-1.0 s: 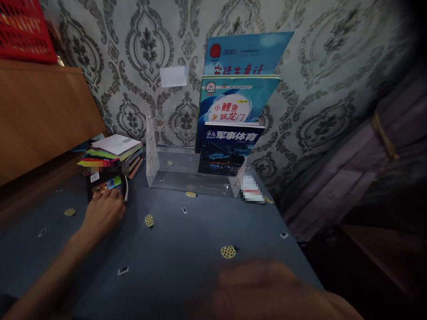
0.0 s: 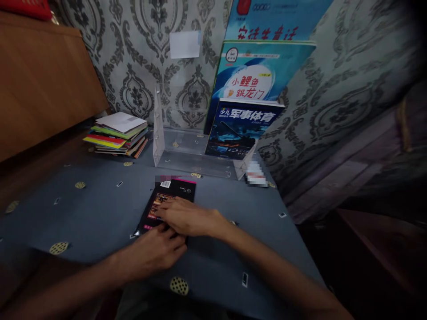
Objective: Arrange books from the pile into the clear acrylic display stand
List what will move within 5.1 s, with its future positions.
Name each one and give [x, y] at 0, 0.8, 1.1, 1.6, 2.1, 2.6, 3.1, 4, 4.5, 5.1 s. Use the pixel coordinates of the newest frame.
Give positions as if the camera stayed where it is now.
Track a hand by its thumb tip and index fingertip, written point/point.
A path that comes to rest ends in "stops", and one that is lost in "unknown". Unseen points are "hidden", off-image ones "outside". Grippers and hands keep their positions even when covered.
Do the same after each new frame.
pink and black book with purple fireworks cover: [167, 209] [178, 209] [176, 214] [200, 208] [204, 210] [222, 217] [225, 215] [222, 214] stops
left hand: [178, 248]/[180, 247] [188, 222]/[186, 227] [168, 183]/[169, 180] [175, 199]/[173, 198] [183, 196]/[183, 196] [197, 207]/[200, 207] [192, 205]/[200, 204] [190, 198]/[200, 195] [184, 197]/[195, 192] [182, 194]/[194, 186]
right hand: [166, 218]/[161, 220] [171, 214]/[169, 213] [169, 258]/[162, 245] [236, 226]/[219, 216] [232, 217]/[225, 208] [246, 216]/[239, 210] [196, 210]/[188, 192] [243, 204]/[237, 195] [193, 234]/[182, 226] [194, 199]/[184, 197]

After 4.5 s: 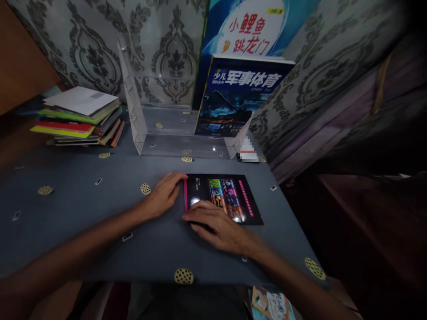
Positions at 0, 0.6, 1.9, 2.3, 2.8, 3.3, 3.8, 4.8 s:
pink and black book with purple fireworks cover: [220, 198] [219, 198] [222, 200] [221, 201] [224, 201] [220, 199] [227, 195] [222, 209]
left hand: [177, 186]/[188, 179] [175, 183]/[186, 173] [219, 186]/[222, 185] [220, 186]/[222, 185] [218, 187]/[222, 187] [226, 237]/[228, 206] [216, 218]/[235, 207] [194, 186]/[192, 188]
right hand: [192, 227]/[179, 220] [189, 187]/[177, 187] [268, 208]/[254, 203] [269, 230]/[255, 221] [230, 257]/[218, 233] [249, 212]/[239, 198] [258, 186]/[237, 181] [241, 188]/[232, 182]

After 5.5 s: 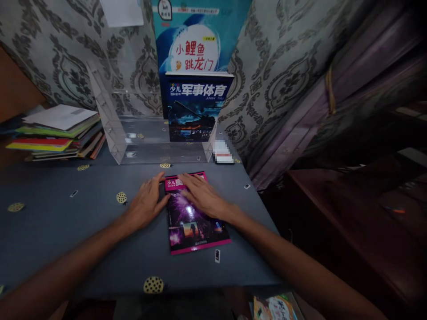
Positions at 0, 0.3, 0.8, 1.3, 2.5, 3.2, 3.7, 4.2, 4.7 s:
pink and black book with purple fireworks cover: [195, 212] [195, 210] [195, 210] [195, 210] [194, 210] [191, 209] [162, 207] [156, 202] [158, 201]
left hand: [168, 194]/[166, 173] [169, 192]/[167, 174] [170, 191]/[170, 175] [179, 196]/[186, 190] [195, 211]/[206, 204] [184, 197]/[193, 190] [171, 189]/[177, 186] [189, 200]/[188, 191] [190, 196]/[187, 195]
right hand: [182, 192]/[176, 177] [205, 177]/[196, 171] [209, 173]/[201, 165] [212, 169]/[203, 163] [203, 179]/[197, 170] [209, 222]/[205, 203] [186, 239]/[176, 225] [207, 179]/[201, 173] [205, 181]/[199, 174]

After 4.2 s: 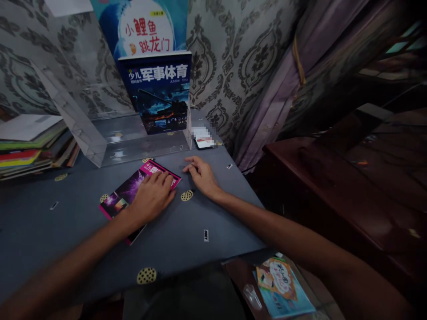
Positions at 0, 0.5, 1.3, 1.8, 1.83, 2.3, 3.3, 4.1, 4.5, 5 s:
pink and black book with purple fireworks cover: [140, 197] [141, 196] [140, 196] [135, 201] [135, 201] [134, 191] [129, 192] [130, 195] [133, 195] [132, 200]
left hand: [174, 189]/[172, 181] [173, 185]/[172, 185] [175, 187]/[172, 184] [157, 190]/[157, 178] [156, 189]/[156, 178] [148, 196]/[149, 180] [136, 221]/[147, 211] [121, 190]/[123, 182] [121, 184]/[123, 176] [115, 179]/[116, 176]
right hand: [189, 166]/[182, 161] [187, 168]/[180, 162] [183, 175]/[175, 172] [172, 179]/[166, 175] [171, 179]/[165, 174] [162, 171]/[154, 164] [154, 192]/[141, 188] [141, 218]/[135, 214] [145, 192]/[147, 171] [142, 204]/[148, 172]

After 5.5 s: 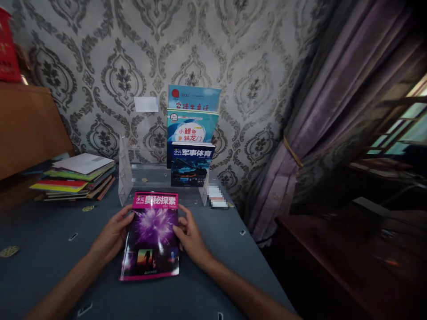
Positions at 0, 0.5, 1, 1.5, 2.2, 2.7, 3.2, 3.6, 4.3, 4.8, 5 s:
pink and black book with purple fireworks cover: [153, 234] [164, 216] [168, 220] [165, 222] [163, 228] [161, 226] [166, 218] [171, 211] [178, 202] [182, 183] [186, 165]
left hand: [141, 216]/[140, 206] [152, 210]/[152, 203] [161, 225]/[161, 221] [160, 227]/[158, 228] [161, 228]/[163, 226] [165, 228]/[163, 227] [165, 225]/[161, 223] [169, 220]/[165, 218] [173, 213]/[169, 209] [177, 192]/[172, 189] [179, 175]/[175, 166]
right hand: [172, 226]/[176, 205] [189, 220]/[185, 204] [191, 226]/[187, 215] [192, 226]/[187, 215] [191, 229]/[188, 215] [191, 228]/[187, 215] [191, 225]/[187, 216] [194, 222]/[189, 216] [197, 213]/[192, 208] [200, 193]/[197, 188] [205, 175]/[203, 171]

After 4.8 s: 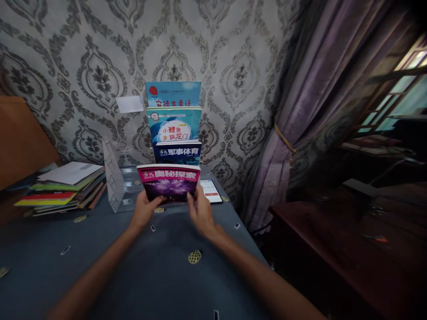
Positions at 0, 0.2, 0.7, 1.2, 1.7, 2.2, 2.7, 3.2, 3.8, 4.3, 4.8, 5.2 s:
pink and black book with purple fireworks cover: [170, 184] [172, 166] [180, 153] [181, 155] [180, 156] [182, 155] [183, 156] [183, 158] [180, 156] [179, 158] [181, 162] [184, 157]
left hand: [166, 195]/[161, 191] [166, 177]/[161, 168] [162, 164]/[159, 160] [165, 165]/[160, 162] [166, 167]/[163, 161] [166, 166]/[163, 163] [160, 165]/[161, 163] [160, 164]/[161, 163] [159, 165]/[160, 164] [159, 164]/[160, 164] [160, 169]/[163, 165] [156, 159]/[159, 156]
right hand: [189, 193]/[186, 188] [192, 175]/[190, 170] [195, 159]/[193, 155] [194, 159]/[196, 161] [195, 162]/[194, 160] [194, 163]/[194, 162] [191, 163]/[193, 160] [192, 163]/[193, 161] [194, 163]/[193, 161] [195, 163]/[193, 161] [197, 165]/[192, 164] [196, 160]/[196, 161]

